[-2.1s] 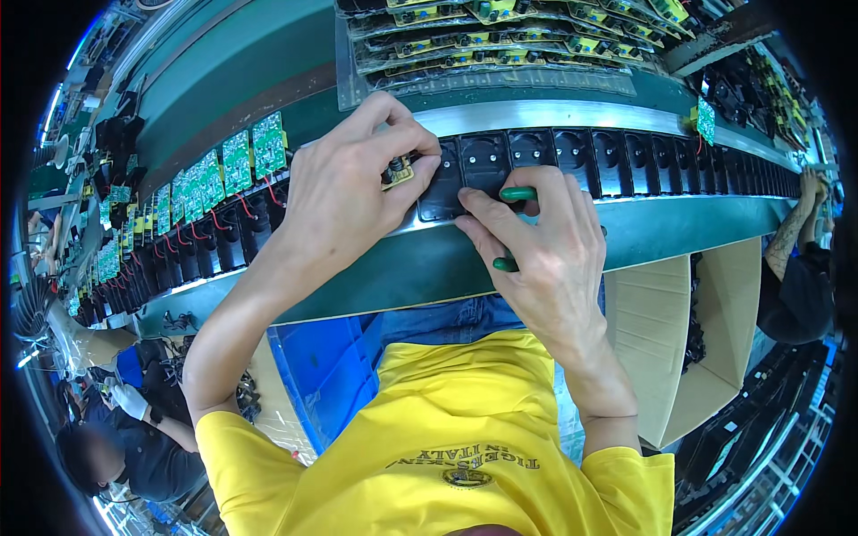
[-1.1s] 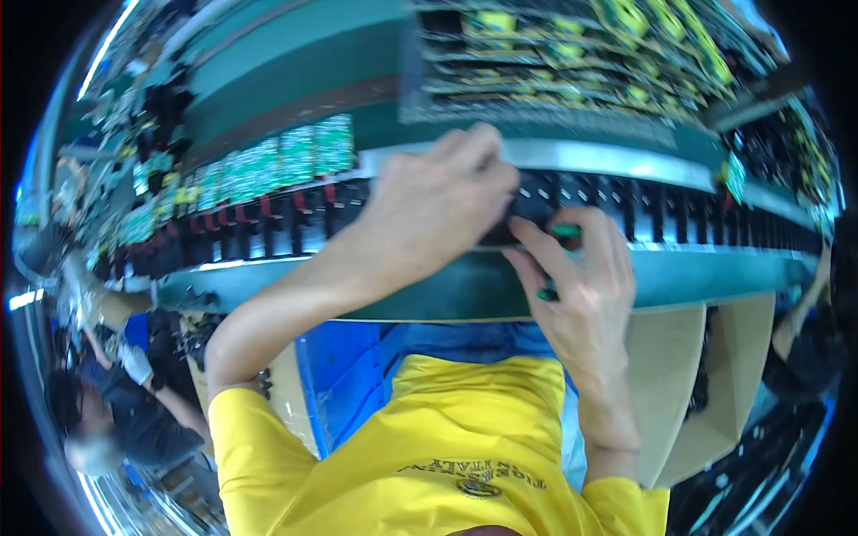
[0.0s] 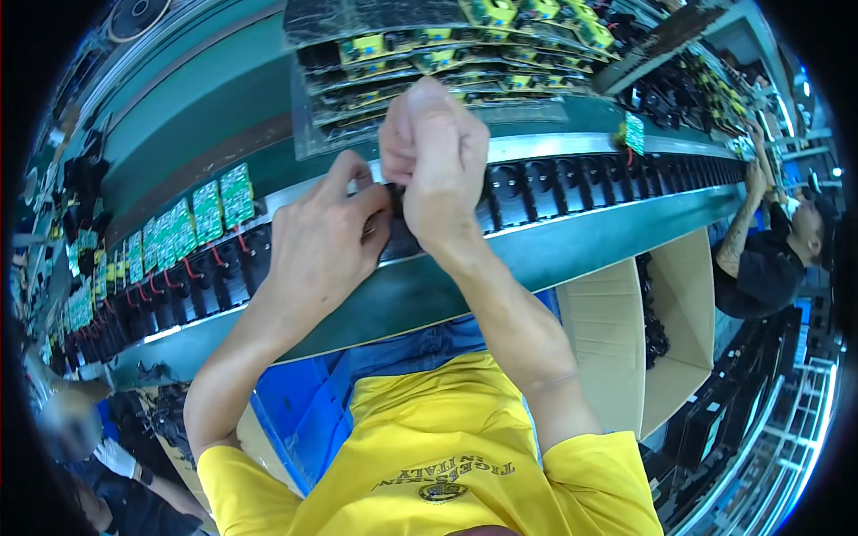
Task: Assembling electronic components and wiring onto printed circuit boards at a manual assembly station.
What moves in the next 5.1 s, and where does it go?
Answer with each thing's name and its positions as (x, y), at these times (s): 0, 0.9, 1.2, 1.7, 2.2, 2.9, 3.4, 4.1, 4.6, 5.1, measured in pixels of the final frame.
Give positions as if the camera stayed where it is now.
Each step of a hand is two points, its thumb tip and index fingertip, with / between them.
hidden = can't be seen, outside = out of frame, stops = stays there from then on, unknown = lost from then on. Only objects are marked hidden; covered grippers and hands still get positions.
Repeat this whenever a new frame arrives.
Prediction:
green-handled cutting pliers: (418, 174) (478, 253) (474, 264) (508, 254) (570, 211) (529, 203) (578, 236) (491, 250) (491, 248) (504, 245)
small circuit board with wires: (371, 225) (364, 141) (271, 183) stops
small circuit board with wires: hidden hidden hidden outside outside (386, 201) (404, 245) (371, 183) (371, 184) (380, 188)
black plastic housing: (398, 228) (387, 241) (288, 268) (287, 244) stops
left hand: (376, 215)/(375, 212) (396, 203)/(398, 181) (292, 239)/(304, 211) outside outside (370, 225)/(392, 128) (488, 246)/(467, 232) (396, 194)/(385, 187) (397, 196)/(382, 190) (406, 200)/(400, 192)
right hand: (406, 103)/(388, 123) (433, 258)/(418, 243) (436, 267)/(424, 243) (455, 269)/(450, 240) (499, 226)/(504, 175) (434, 194)/(419, 171) (484, 250)/(493, 228) (453, 241)/(456, 223) (451, 242)/(456, 224) (444, 253)/(457, 193)

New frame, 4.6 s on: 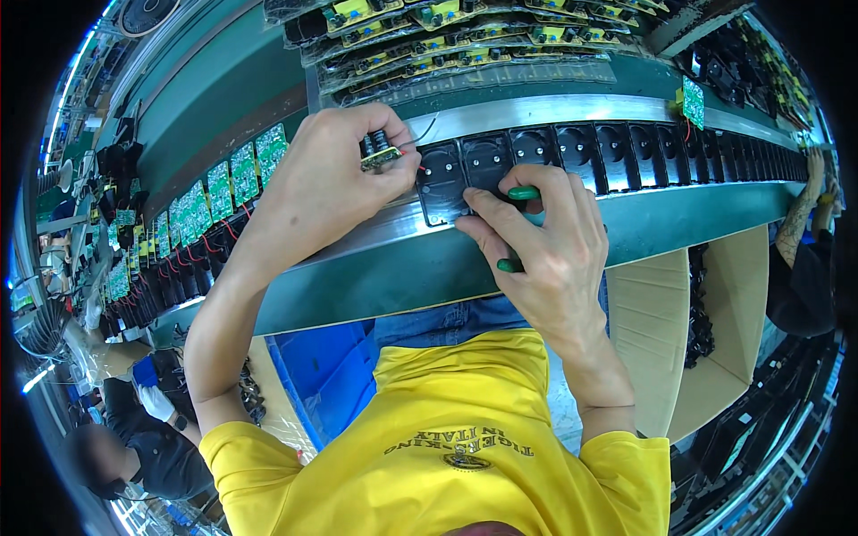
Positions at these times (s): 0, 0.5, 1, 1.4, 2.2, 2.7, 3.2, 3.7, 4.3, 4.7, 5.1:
green-handled cutting pliers: (517, 225) (523, 227) (484, 135) (518, 124) (548, 190) (517, 221) (517, 224) (549, 210) (544, 201) (548, 193) (545, 192)
small circuit board with wires: (379, 151) (389, 156) (402, 174) hidden hidden (445, 165) (443, 136) hidden hidden hidden hidden
left hand: (408, 164)/(394, 158) (418, 168)/(413, 159) (402, 174)/(415, 164) (446, 168)/(457, 163) (468, 135)/(462, 124) (433, 163)/(430, 163) (440, 164)/(430, 162) (479, 155)/(473, 154) (498, 141)/(491, 137) (496, 145)/(491, 138) (501, 138)/(494, 130)
right hand: (472, 215)/(476, 196) (456, 230)/(464, 164) (571, 44)/(487, 49) (570, 44)/(555, 80) (502, 185)/(499, 170) (481, 219)/(477, 203) (478, 223)/(477, 204) (509, 215)/(500, 193) (491, 203)/(494, 185) (502, 193)/(501, 181) (495, 194)/(498, 180)

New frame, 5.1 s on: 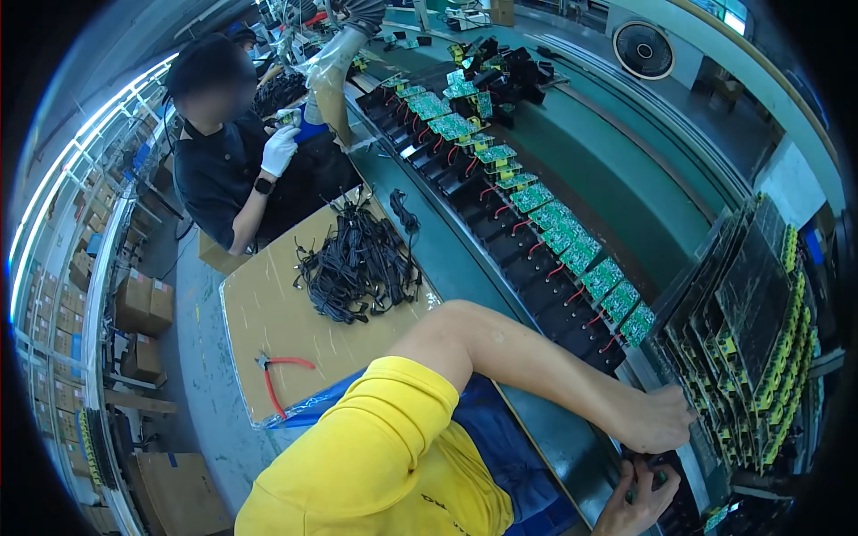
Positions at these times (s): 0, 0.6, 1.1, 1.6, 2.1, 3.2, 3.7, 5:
green-handled cutting pliers: (648, 485) (638, 487) (694, 482) (689, 450) (688, 492) outside outside (689, 521)
small circuit board with wires: hidden hidden hidden hidden hidden hidden (788, 252) (657, 458)
black plastic housing: (643, 449) (643, 449) (643, 449) (643, 449) (644, 451) (653, 388) (653, 388) hidden
black plastic housing: (651, 456) (651, 456) (651, 456) hidden hidden (640, 445) (642, 433) (642, 433)
left hand: (657, 440)/(658, 433) (647, 435)/(653, 430) (638, 429)/(640, 423) (644, 429)/(645, 422) (636, 432)/(635, 423) (685, 351)/(712, 348) (784, 266)/(793, 253) (640, 484)/(671, 476)
right hand: (633, 460)/(644, 458) (622, 472)/(632, 465) (733, 479)/(732, 440) (731, 445)/(715, 432) (675, 467)/(710, 445) outside outside (676, 484)/(693, 479)

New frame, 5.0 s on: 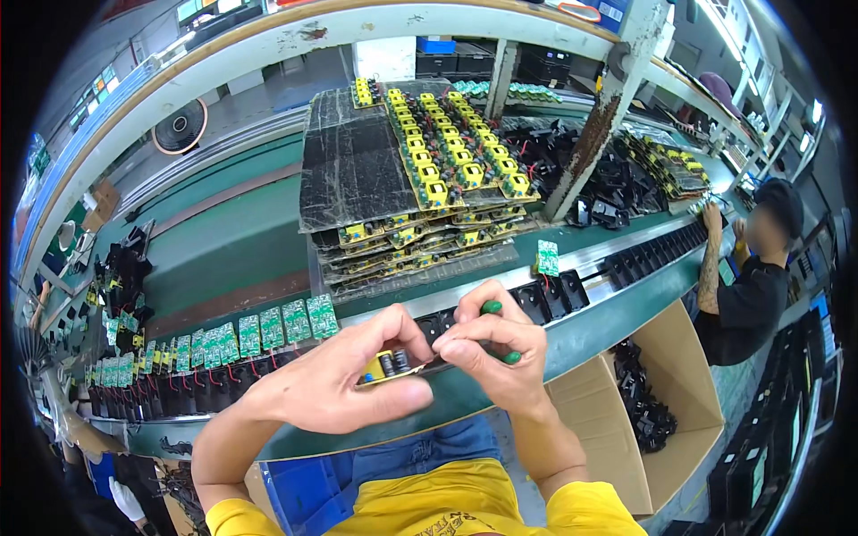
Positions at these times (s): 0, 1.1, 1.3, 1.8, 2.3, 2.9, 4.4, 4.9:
green-handled cutting pliers: (499, 332) (449, 370) (448, 370) (450, 370) (455, 366) (424, 311) (450, 363) (453, 362)
small circuit board with wires: (389, 367) (359, 331) (361, 333) (362, 335) (386, 345) hidden (378, 338) (388, 341)
left hand: (410, 390)/(424, 352) (372, 332)/(363, 330) (375, 333)/(365, 331) (373, 334)/(365, 333) (382, 338)/(380, 333) (369, 343)/(373, 338) (385, 332)/(381, 332) (385, 333)/(384, 330)
right hand: (437, 347)/(435, 330) (421, 369)/(421, 354) (421, 369)/(421, 355) (421, 370)/(421, 356) (427, 372)/(417, 341) (462, 251)/(420, 267) (424, 364)/(422, 351) (425, 366)/(425, 351)

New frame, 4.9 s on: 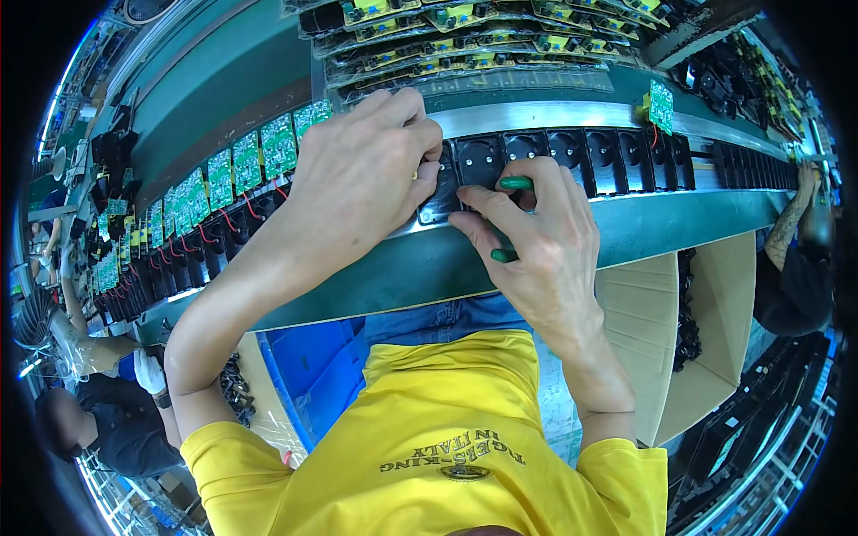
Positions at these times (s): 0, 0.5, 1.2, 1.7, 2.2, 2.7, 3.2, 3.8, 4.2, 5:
green-handled cutting pliers: (511, 216) (509, 215) (510, 215) (536, 174) (460, 126) (455, 112) (465, 217) (516, 247) (420, 261) (383, 278)
small circuit board with wires: (416, 173) (416, 172) hidden hidden (416, 172) (393, 173) (414, 110) (329, 116) (211, 196) (281, 149)
black plastic housing: hidden hidden hidden hidden hidden hidden hidden (327, 216) (327, 216) (356, 191)
black plastic housing: (438, 185) (438, 185) (438, 185) (430, 189) (434, 200) (434, 200) (401, 180) (369, 215) (251, 272) (373, 200)
left hand: (413, 161)/(411, 156) (420, 159)/(414, 156) (438, 160)/(434, 155) (415, 170)/(412, 164) (411, 174)/(410, 170) (404, 178)/(399, 168) (406, 134)/(412, 104) (400, 182)/(412, 150) (479, 281)/(446, 178) (402, 280)/(373, 238)
right hand: (468, 214)/(471, 194) (469, 213)/(472, 193) (468, 213)/(470, 194) (496, 136)/(464, 96) (493, 40)/(429, 58) (424, 55)/(403, 68) (459, 227)/(453, 215) (462, 256)/(450, 222) (371, 497)/(386, 57) (308, 172)/(285, 108)

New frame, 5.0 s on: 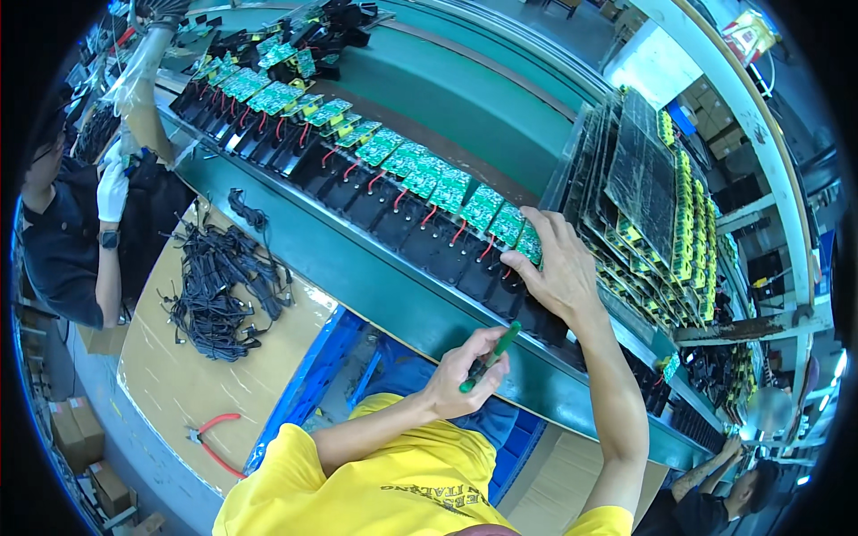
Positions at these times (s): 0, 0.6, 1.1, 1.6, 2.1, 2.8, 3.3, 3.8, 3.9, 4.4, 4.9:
green-handled cutting pliers: (488, 359) (501, 363) (480, 371) (446, 356) (394, 293) (371, 265) (362, 253) (364, 256) (358, 253) (528, 379) (675, 430)
small circuit board with wires: (530, 243) (522, 232) (411, 138) (360, 126) (378, 140) stops
small circuit board with wires: (566, 261) (542, 248) (434, 145) (378, 130) (381, 132) (443, 170) stops
black plastic housing: (507, 293) (490, 280) (419, 222) (332, 175) (331, 186) (331, 186) (331, 186) (331, 186) (331, 186) hidden hidden
black plastic housing: (534, 315) (515, 299) (457, 244) (356, 188) (350, 189) (409, 216) (409, 216) (409, 216) (409, 216) hidden hidden
left hand: (499, 369)/(506, 332) (505, 374)/(518, 340) (497, 379)/(505, 341) (465, 362)/(466, 320) (415, 291)/(399, 247) (392, 254)/(374, 215) (379, 244)/(372, 213) (379, 242)/(370, 216) (377, 245)/(365, 218) (509, 372)/(520, 316) (550, 351)/(583, 319)
right hand: (504, 258)/(527, 209) (513, 253)/(540, 220) (403, 156)/(448, 127) (348, 138)/(397, 119) (349, 131)/(398, 103) (474, 342)/(487, 329) (475, 363)/(485, 350) (469, 369)/(481, 357) (467, 372)/(478, 359) (506, 420)/(593, 339) (685, 421)/(686, 407)

